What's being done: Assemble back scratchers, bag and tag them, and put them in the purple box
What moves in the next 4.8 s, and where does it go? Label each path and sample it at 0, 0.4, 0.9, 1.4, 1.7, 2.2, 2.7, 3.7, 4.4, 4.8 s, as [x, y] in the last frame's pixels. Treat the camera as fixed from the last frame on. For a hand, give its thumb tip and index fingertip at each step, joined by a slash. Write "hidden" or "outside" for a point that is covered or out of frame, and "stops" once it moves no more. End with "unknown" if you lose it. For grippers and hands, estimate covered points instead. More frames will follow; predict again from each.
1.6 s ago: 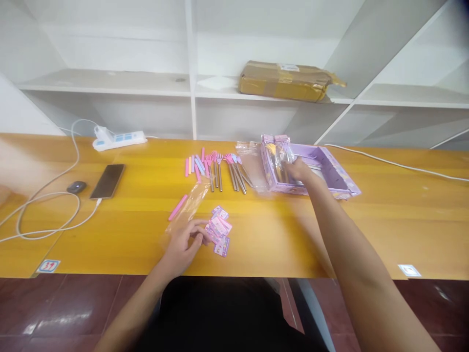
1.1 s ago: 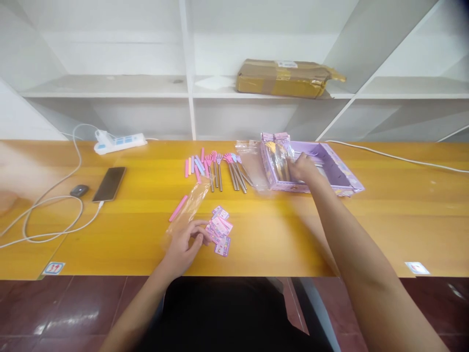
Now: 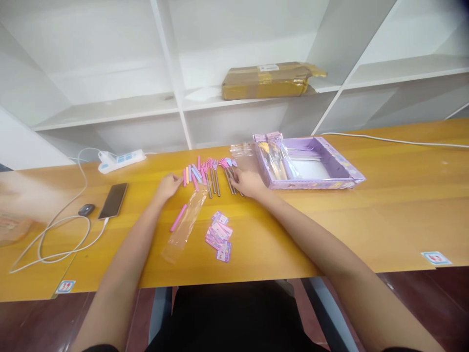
pink handle sleeve: [185, 178] [185, 175] [174, 174] [216, 239] [220, 240] [221, 243] [215, 246] [209, 242] [213, 249] [210, 252]
telescopic metal rod with pink claw: [234, 177] [233, 178] [242, 154] [277, 238] [277, 237] [270, 239] [265, 245] [261, 238] [260, 247] [256, 249]
left hand: [183, 178]/[180, 182] [185, 181]/[182, 182] [173, 178]/[172, 186] [207, 249]/[216, 241] [209, 247]/[218, 241] [210, 248]/[218, 243] [210, 249]/[215, 245] [208, 246]/[209, 241] [213, 256]/[215, 248] [214, 256]/[215, 252]
right hand: [232, 178]/[236, 180] [232, 180]/[236, 183] [242, 162]/[244, 170] [278, 230]/[267, 240] [282, 229]/[276, 235] [282, 226]/[272, 238] [276, 236]/[265, 244] [297, 218]/[292, 225] [282, 223]/[279, 233] [276, 224]/[273, 231]

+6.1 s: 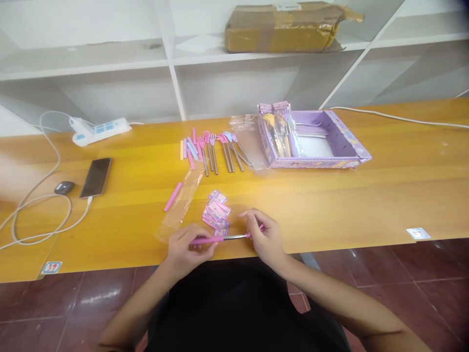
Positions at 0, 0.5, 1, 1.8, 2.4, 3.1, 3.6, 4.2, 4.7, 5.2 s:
pink handle sleeve: [207, 240] [206, 239] [207, 235] [191, 227] [180, 222] [121, 229] [122, 226] [155, 228] [144, 230] [170, 226]
telescopic metal rod with pink claw: [242, 237] [241, 236] [241, 231] [229, 232] [226, 218] [248, 217] [248, 216] [248, 211] [224, 213] [224, 221]
left hand: [214, 241]/[211, 240] [215, 240]/[211, 239] [212, 239]/[211, 233] [206, 231]/[204, 237] [170, 217]/[176, 224] [116, 218]/[115, 232] [114, 220]/[117, 231] [143, 225]/[145, 233] [176, 220]/[181, 224] [202, 224]/[206, 226]
right hand: [248, 213]/[239, 221] [244, 213]/[234, 217] [245, 225]/[241, 214] [239, 233]/[236, 231] [270, 216]/[258, 212] [369, 206]/[353, 203] [367, 213]/[355, 197] [345, 201]/[332, 193] [273, 212]/[257, 208] [244, 227]/[234, 227]

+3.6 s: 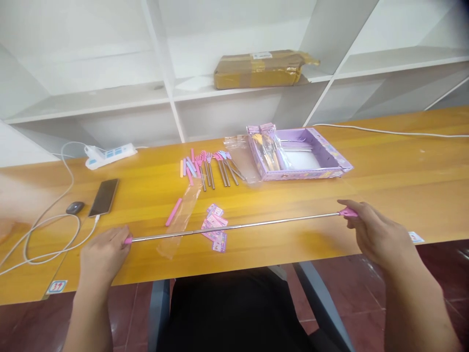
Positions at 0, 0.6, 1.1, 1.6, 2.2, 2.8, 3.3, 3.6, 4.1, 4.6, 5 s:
pink handle sleeve: [128, 241] [158, 241] [148, 244] [172, 240] [174, 239] [176, 238] [118, 243] [126, 240] [129, 238] [150, 232] hidden
telescopic metal rod with pink claw: [243, 226] [244, 221] [221, 224] [222, 233] [223, 236] [227, 234] [243, 233] [242, 227] [242, 226] [237, 225] [228, 234]
left hand: [122, 234]/[123, 245] [147, 239]/[149, 247] [177, 233]/[182, 238] [202, 237]/[206, 239] [201, 234]/[200, 240] [168, 235]/[172, 236] [113, 231]/[108, 246] [123, 229]/[122, 242] [124, 231]/[129, 238] [141, 230]/[145, 235] [196, 234]/[199, 237]
right hand: [356, 220]/[343, 204] [331, 208]/[319, 201] [267, 222]/[252, 219] [241, 238]/[232, 238] [240, 234]/[241, 240] [277, 227]/[270, 228] [359, 226]/[348, 224] unknown

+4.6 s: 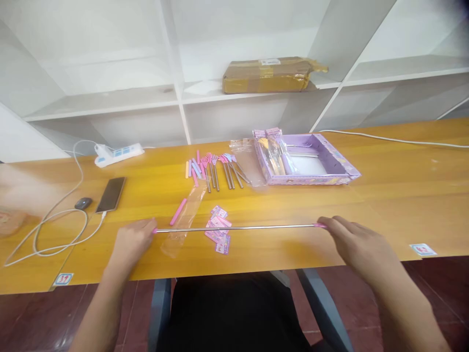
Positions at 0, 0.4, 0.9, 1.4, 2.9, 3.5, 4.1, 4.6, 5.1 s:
pink handle sleeve: [155, 231] hidden hidden hidden [125, 244] [134, 239] [179, 238] [189, 231] [200, 223]
telescopic metal rod with pink claw: [241, 228] [231, 236] [228, 233] [227, 233] [261, 242] [256, 235] [245, 225] [232, 238] [234, 238]
left hand: [146, 228]/[149, 233] [199, 234]/[202, 237] [205, 234]/[207, 236] [204, 231]/[205, 235] [123, 229]/[116, 246] [131, 226]/[126, 241] [173, 235]/[174, 238] [204, 240]/[207, 242] [209, 239]/[210, 243]
right hand: [338, 229]/[321, 224] [261, 231]/[251, 231] [248, 238]/[242, 236] [248, 237]/[241, 235] unknown

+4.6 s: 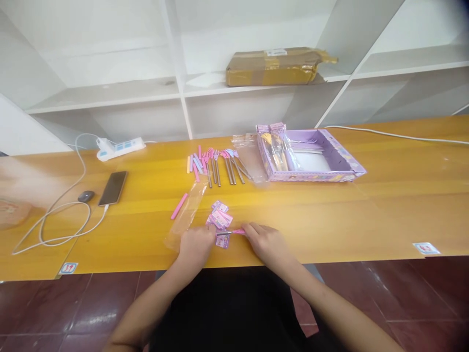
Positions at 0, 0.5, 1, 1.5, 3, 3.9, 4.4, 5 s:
pink handle sleeve: [190, 224] [201, 217] [213, 209] [251, 241] [283, 256] [288, 258] [287, 255] [286, 251]
telescopic metal rod with pink claw: [232, 232] [234, 232] [253, 217] [287, 217] [233, 249] [232, 238] [230, 241] [233, 243]
clear plastic bag: [186, 214] [186, 214] [189, 211] [187, 215] [210, 216] [199, 220] [199, 221] [206, 222]
left hand: [204, 233]/[208, 236] [209, 233]/[210, 236] [183, 227]/[174, 216] [182, 231]/[178, 212] [208, 224]/[203, 226] [212, 226]/[209, 232] [214, 228]/[213, 233] [223, 237]/[218, 236]
right hand: [246, 231]/[245, 234] [243, 231]/[240, 233] [261, 218]/[254, 223] [293, 208]/[285, 217] [239, 251]/[237, 254] [242, 244]/[237, 244] [239, 245]/[236, 241] [239, 245]/[239, 230]

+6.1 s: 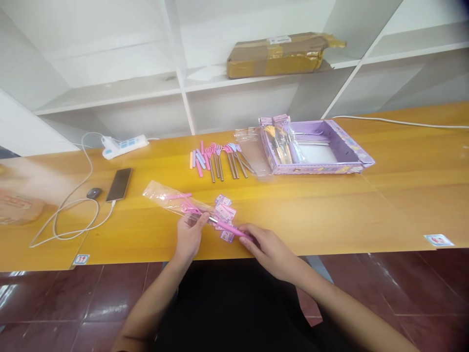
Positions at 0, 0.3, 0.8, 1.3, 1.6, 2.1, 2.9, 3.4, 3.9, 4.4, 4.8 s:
pink handle sleeve: [234, 231] [231, 231] [231, 230] [223, 230] [215, 224] [214, 217] [224, 228] [226, 232] [230, 237] [232, 238] [236, 256]
telescopic metal rod with pink claw: [202, 214] [195, 212] [193, 210] [198, 200] [191, 198] [195, 195] [206, 199] [202, 204] [203, 206] [210, 201] [239, 213]
clear plastic bag: [176, 202] [179, 204] [177, 205] [206, 207] [195, 200] [205, 207] [207, 198] [204, 205] [202, 206] [210, 202] [237, 224]
left hand: [209, 214]/[207, 214] [201, 211]/[199, 210] [206, 214]/[205, 214] [237, 243]/[238, 241] [232, 237]/[232, 238] [226, 227]/[228, 228] [239, 245]/[238, 243] [239, 246]/[242, 243] [240, 247]/[242, 248] [235, 244]/[236, 247] [238, 269]/[244, 265]
right hand: [241, 237]/[236, 236] [252, 242]/[241, 238] [253, 237]/[251, 235] [240, 245]/[239, 228] [240, 246]/[236, 225] [245, 244]/[238, 243] [237, 240]/[236, 232] [235, 244]/[248, 246] [237, 237]/[245, 250] [240, 235]/[246, 251] [243, 235]/[241, 240]

